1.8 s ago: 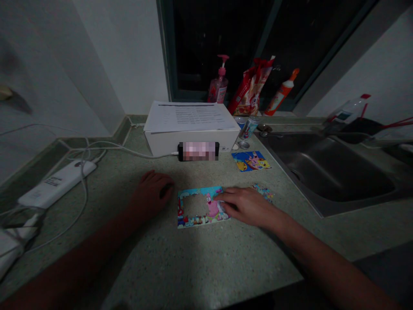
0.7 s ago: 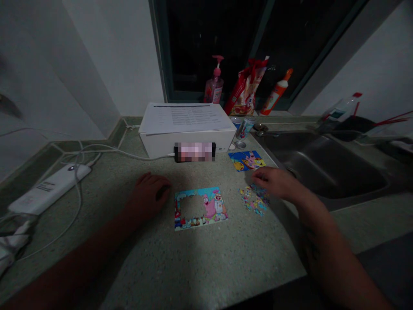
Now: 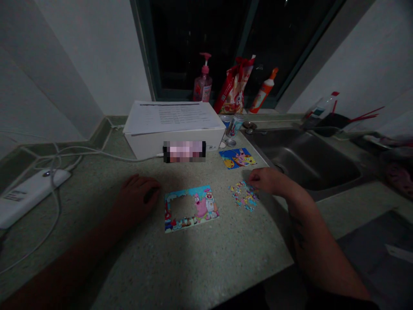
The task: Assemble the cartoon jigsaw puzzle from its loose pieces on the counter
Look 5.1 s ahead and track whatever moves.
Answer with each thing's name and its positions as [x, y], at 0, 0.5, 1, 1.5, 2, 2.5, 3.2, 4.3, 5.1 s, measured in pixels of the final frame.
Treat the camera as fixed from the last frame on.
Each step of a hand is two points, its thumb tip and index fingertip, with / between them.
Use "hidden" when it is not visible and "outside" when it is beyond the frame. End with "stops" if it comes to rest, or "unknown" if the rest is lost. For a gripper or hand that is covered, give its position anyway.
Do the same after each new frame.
right hand: [250, 183]/[249, 186] [259, 187]/[257, 191] [258, 191]/[256, 193] [254, 189]/[255, 191] [254, 188]/[255, 191] [252, 188]/[253, 191] [249, 189]/[249, 191] [248, 189]/[250, 192] [246, 189]/[248, 192]

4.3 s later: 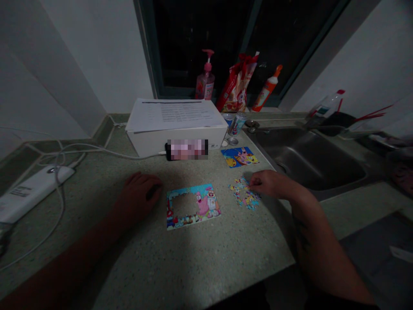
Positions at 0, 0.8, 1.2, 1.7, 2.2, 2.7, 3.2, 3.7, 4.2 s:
right hand: [250, 187]/[251, 191] [248, 188]/[249, 191] [248, 189]/[249, 191] [248, 190]/[249, 191] [246, 189]/[246, 190] [248, 192]/[248, 192] [245, 201]/[247, 198] [244, 202]/[246, 198] [246, 185]/[247, 187]

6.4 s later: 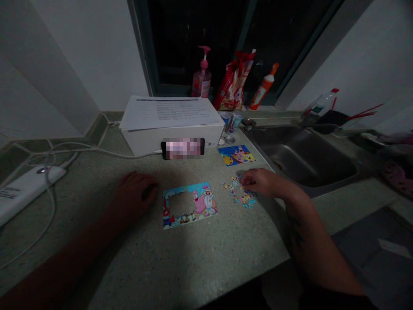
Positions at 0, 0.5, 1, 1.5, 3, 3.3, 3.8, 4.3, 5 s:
small yellow and pink jigsaw piece: hidden hidden hidden hidden [224, 171] [221, 174] [213, 181] [198, 190] [191, 200]
left hand: [154, 188]/[158, 186] [154, 188]/[158, 186] [154, 188]/[159, 187] [154, 187]/[159, 187] [154, 188]/[158, 186] [155, 188]/[158, 186] [154, 188]/[158, 186] [175, 200]/[180, 198] [185, 204]/[189, 208]
right hand: [244, 187]/[243, 189] [243, 188]/[244, 189] [244, 189]/[245, 190] [242, 192]/[245, 193] [224, 175]/[218, 167] [221, 177]/[218, 172] [212, 183]/[215, 179] [197, 196]/[201, 191] [189, 204]/[195, 201]

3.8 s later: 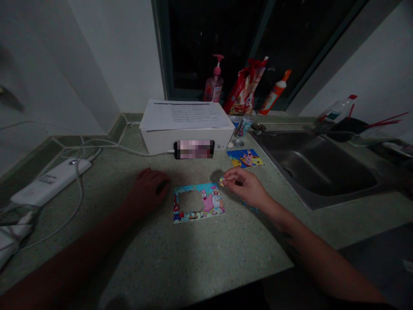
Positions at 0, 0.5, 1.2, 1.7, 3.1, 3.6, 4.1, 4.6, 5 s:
small yellow and pink jigsaw piece: [222, 182] [207, 190] [200, 198] hidden hidden hidden [199, 200] stops
left hand: [166, 184]/[169, 183] [186, 196]/[190, 194] [195, 201]/[199, 204] [191, 199]/[196, 201] [196, 202]/[201, 204] [196, 203]/[201, 204] [161, 175]/[163, 174] [147, 169]/[147, 170] [146, 168]/[146, 168]
right hand: [221, 183]/[223, 180] [207, 194]/[210, 190] [199, 201]/[204, 198] [214, 190]/[209, 192] [210, 200]/[207, 201] [210, 199]/[207, 200] [229, 178]/[222, 177] [258, 159]/[255, 161] [263, 147]/[261, 150]

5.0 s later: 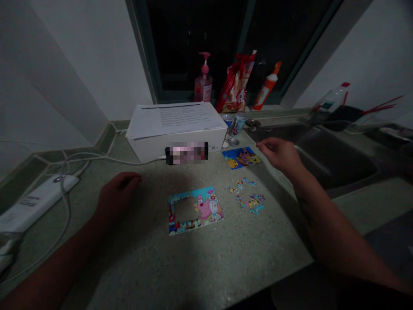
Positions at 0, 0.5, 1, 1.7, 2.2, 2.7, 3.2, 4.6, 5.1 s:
right hand: [258, 146]/[257, 148] [249, 170]/[248, 173] [236, 189]/[231, 192] [243, 207]/[241, 202] [239, 205]/[235, 201] [243, 184]/[240, 185] [238, 190]/[233, 187] [234, 186]/[230, 186] [234, 187]/[231, 185]

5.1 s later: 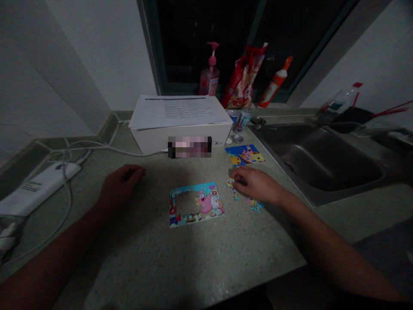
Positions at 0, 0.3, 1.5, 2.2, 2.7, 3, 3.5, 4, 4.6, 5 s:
small pale patterned jigsaw piece: [232, 182] [231, 182] [197, 198] [196, 200] stops
right hand: [236, 184]/[233, 182] [237, 185]/[233, 183] [201, 198]/[198, 199] [200, 197]/[196, 199] [199, 199]/[193, 201] [203, 198]/[200, 203] [204, 202]/[200, 206] [204, 202]/[201, 207] [198, 204]/[195, 202] [197, 205]/[195, 203]

